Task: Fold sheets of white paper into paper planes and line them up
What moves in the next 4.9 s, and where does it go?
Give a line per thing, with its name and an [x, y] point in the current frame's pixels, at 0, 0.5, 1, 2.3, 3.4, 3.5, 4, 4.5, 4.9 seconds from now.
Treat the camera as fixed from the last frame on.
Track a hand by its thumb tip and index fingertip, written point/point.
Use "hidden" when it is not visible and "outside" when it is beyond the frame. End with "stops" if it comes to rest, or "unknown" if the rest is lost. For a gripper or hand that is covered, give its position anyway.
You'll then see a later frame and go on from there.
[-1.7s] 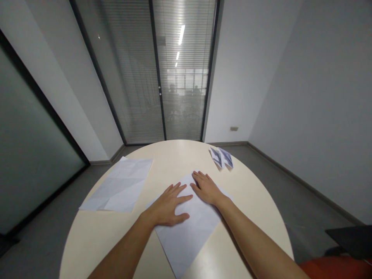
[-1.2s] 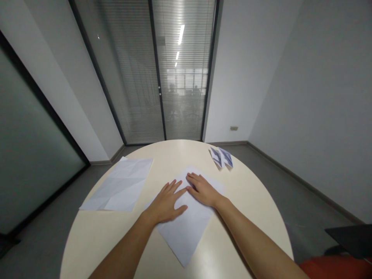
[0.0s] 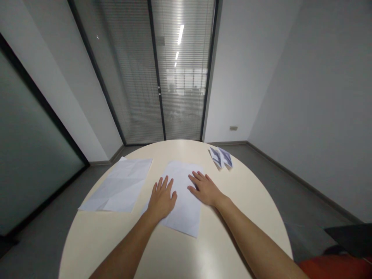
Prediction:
right hand: [188, 188]/[189, 176] [181, 216]/[178, 183] [183, 197]/[185, 178] [184, 196]/[184, 187] [183, 199]/[183, 183] [184, 198]/[183, 183] [185, 196]/[185, 178] [185, 195]/[184, 180] [186, 191]/[183, 183]

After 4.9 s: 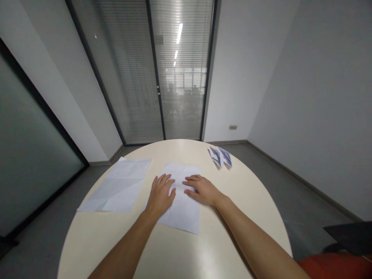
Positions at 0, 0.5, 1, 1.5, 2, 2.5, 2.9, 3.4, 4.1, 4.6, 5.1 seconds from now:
white paper sheet: [178, 193] [179, 191] [178, 188] [182, 177] [183, 172] [185, 190] [187, 191] [188, 195] [192, 200] [191, 199] [191, 204]
left hand: [173, 188]/[175, 181] [172, 182]/[174, 183] [166, 177]/[167, 177] [163, 176]/[153, 166] [165, 178]/[157, 167] [174, 188]/[178, 181] [183, 201]/[188, 194] [182, 202]/[187, 189] [186, 212]/[192, 197] [185, 206]/[190, 194] [178, 193]/[181, 183]
right hand: [185, 191]/[182, 183] [187, 187]/[184, 180] [192, 175]/[191, 170] [202, 165]/[200, 164] [204, 164]/[203, 163] [197, 173]/[198, 169] [197, 173]/[196, 169] [188, 186]/[186, 177] [191, 183]/[191, 173] [189, 185]/[187, 176] [188, 189]/[188, 176]

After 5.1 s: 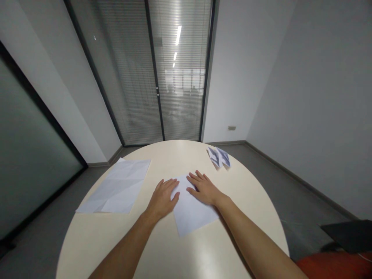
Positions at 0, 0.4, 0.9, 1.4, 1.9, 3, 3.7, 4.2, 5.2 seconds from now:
white paper sheet: [190, 204] [190, 203] [181, 181] [181, 186] [181, 186] [180, 187] [177, 184] [175, 180] [179, 179]
left hand: [177, 193]/[180, 184] [173, 190]/[176, 183] [168, 188]/[167, 181] [178, 195]/[181, 188] [174, 191]/[174, 183] [177, 193]/[175, 183] [179, 197]/[177, 186] [177, 191]/[177, 193] [169, 184]/[170, 186]
right hand: [188, 189]/[187, 177] [188, 188]/[186, 178] [183, 201]/[183, 181] [184, 195]/[181, 183] [189, 187]/[189, 176] [190, 186]/[185, 179] [186, 198]/[183, 184] [187, 191]/[183, 188] [196, 174]/[197, 174]

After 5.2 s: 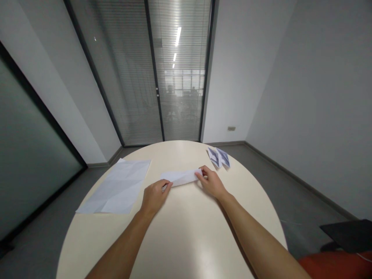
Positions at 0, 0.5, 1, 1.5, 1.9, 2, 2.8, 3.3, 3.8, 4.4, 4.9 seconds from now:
white paper sheet: [180, 178] [183, 174] [184, 185] [184, 190] [189, 201] [190, 204] [181, 191] [181, 189] [177, 186] stops
left hand: [171, 183]/[171, 185] [166, 179]/[167, 182] [165, 177]/[162, 167] [171, 185]/[172, 180] [180, 191]/[183, 187] [181, 197]/[184, 186] [174, 191]/[174, 182] [174, 191]/[170, 181] [170, 187]/[167, 180] [172, 190]/[170, 181] [174, 191]/[170, 180]
right hand: [196, 173]/[197, 174] [199, 169]/[198, 170] [202, 165]/[200, 164] [191, 179]/[189, 172] [187, 188]/[184, 180] [187, 190]/[183, 180] [186, 190]/[183, 180] [192, 184]/[187, 177] [187, 192]/[183, 181] [192, 186]/[184, 179] [184, 208]/[180, 184]

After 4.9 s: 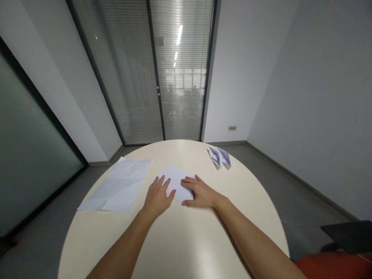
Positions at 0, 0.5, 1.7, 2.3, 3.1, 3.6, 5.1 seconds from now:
left hand: [173, 190]/[169, 179] [177, 195]/[178, 184] unknown
right hand: [183, 208]/[179, 184] [183, 207]/[180, 181] [189, 208]/[183, 190] [188, 207]/[183, 189] [186, 196]/[185, 190] [187, 182]/[188, 190] [187, 185]/[181, 182]

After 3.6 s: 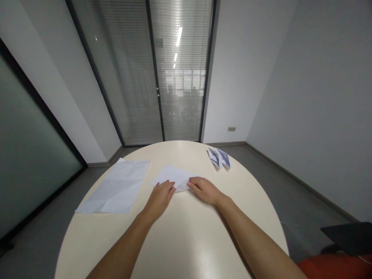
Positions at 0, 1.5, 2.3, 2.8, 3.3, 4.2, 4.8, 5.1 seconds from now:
left hand: [174, 189]/[177, 186] [178, 195]/[182, 188] [181, 201]/[185, 193] [180, 202]/[185, 192] [178, 201]/[185, 193] [175, 199]/[186, 191] [175, 202]/[188, 198] [179, 201]/[188, 197]
right hand: [187, 183]/[188, 191] [187, 187]/[181, 183] [184, 194]/[186, 178] [189, 188]/[190, 176] [190, 186]/[192, 175] [187, 189]/[191, 175] [190, 187]/[191, 175] unknown

